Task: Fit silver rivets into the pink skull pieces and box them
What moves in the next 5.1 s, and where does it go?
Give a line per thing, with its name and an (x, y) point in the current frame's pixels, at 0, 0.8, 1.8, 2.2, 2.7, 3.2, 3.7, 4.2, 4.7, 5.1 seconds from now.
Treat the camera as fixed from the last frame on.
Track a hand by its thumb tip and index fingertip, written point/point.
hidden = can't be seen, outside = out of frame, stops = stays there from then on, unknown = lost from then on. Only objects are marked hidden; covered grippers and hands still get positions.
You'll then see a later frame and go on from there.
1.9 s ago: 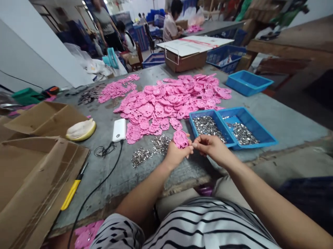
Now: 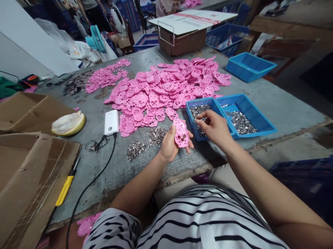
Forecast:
pink skull piece: (181, 133) (179, 132) (175, 129) (173, 128) (172, 127) (176, 129) (173, 127) (172, 126) stops
silver rivet: hidden hidden (186, 125) (181, 129) (182, 129) (185, 132) (182, 129) (180, 129) (180, 129) (178, 126)
left hand: (176, 122)/(186, 121) (188, 134)/(183, 122) (189, 131)/(180, 122) (186, 128)/(178, 124) (187, 130)/(180, 123) (190, 132)/(181, 123) (170, 123)/(178, 120) (174, 128)/(174, 114) stops
right hand: (196, 121)/(194, 121) (205, 119)/(206, 123) (187, 125)/(187, 130) (187, 130)/(180, 130) (184, 127)/(185, 132) (182, 129)/(188, 135) (180, 129)/(184, 134) (180, 128)/(182, 132) (179, 127)/(182, 133) (181, 126)/(183, 126)

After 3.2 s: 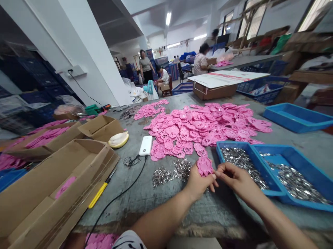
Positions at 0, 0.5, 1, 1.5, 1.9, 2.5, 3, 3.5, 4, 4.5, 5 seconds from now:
pink skull piece: (205, 167) (202, 164) (202, 162) (201, 162) (200, 162) (185, 154) (190, 158) (196, 159) (195, 159) (198, 162) (197, 162)
silver rivet: (215, 172) (211, 169) (210, 168) (209, 167) (207, 164) hidden hidden hidden hidden hidden hidden
silver rivet: hidden hidden hidden hidden hidden hidden (208, 173) (209, 166) (206, 166) (208, 164) (207, 160)
left hand: (221, 173)/(211, 162) (200, 159)/(207, 158) (204, 165)/(204, 151) (204, 165)/(204, 150) (202, 163)/(202, 150) (185, 153)/(189, 146) (189, 155)/(192, 151) (208, 166)/(200, 160) (209, 164)/(200, 160) (212, 165)/(202, 161) (211, 166)/(203, 161)
right hand: (212, 168)/(218, 176) (209, 167)/(214, 174) (209, 167)/(212, 172) (209, 166)/(212, 173) (210, 165)/(212, 165) (213, 170)/(211, 168) (209, 172)/(210, 176) (207, 164)/(210, 169) (206, 164)/(207, 166) (210, 164)/(207, 166) (212, 167)/(203, 159)

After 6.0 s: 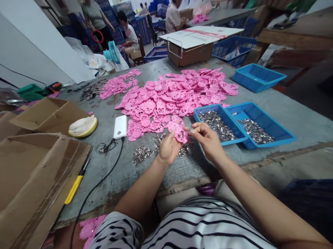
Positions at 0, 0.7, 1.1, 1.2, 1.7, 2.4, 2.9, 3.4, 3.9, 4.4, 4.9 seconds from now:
pink skull piece: (178, 131) (179, 134) (180, 134) (180, 134) (179, 132) (180, 137) (180, 136) (181, 138) (182, 140) (180, 141) (175, 139)
silver rivet: hidden hidden hidden hidden hidden hidden hidden hidden (191, 139) (189, 138) (183, 134)
left hand: (176, 127)/(183, 125) (189, 142)/(179, 127) (190, 142)/(179, 127) (190, 142)/(179, 127) (187, 139)/(180, 124) (184, 138)/(178, 126) (180, 136)/(180, 126) (185, 137)/(181, 130) (193, 140)/(183, 130) (191, 138)/(182, 132) (187, 136)/(175, 129)
right hand: (190, 130)/(192, 136) (185, 133)/(190, 139) (186, 133)/(190, 139) (186, 134)/(189, 139) (185, 133)/(188, 137) (242, 126)/(246, 127) (244, 127)/(250, 127) unknown

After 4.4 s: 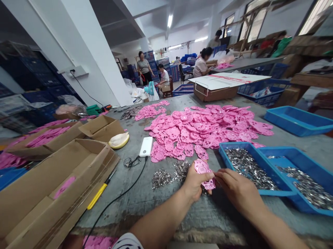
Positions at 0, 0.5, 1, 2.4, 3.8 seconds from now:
pink skull piece: (204, 174) (199, 170) (198, 169) (207, 171) (207, 172)
silver rivet: (214, 174) (207, 167) (203, 166) (212, 172) (213, 168)
left hand: (217, 173)/(206, 164) (213, 170)/(198, 160) (208, 170)/(196, 158) (206, 162)/(213, 168) (216, 177)/(213, 165)
right hand: (218, 176)/(214, 175) (217, 174)/(205, 169) (210, 171)/(202, 167) (212, 171)/(216, 177) (212, 168)/(213, 173)

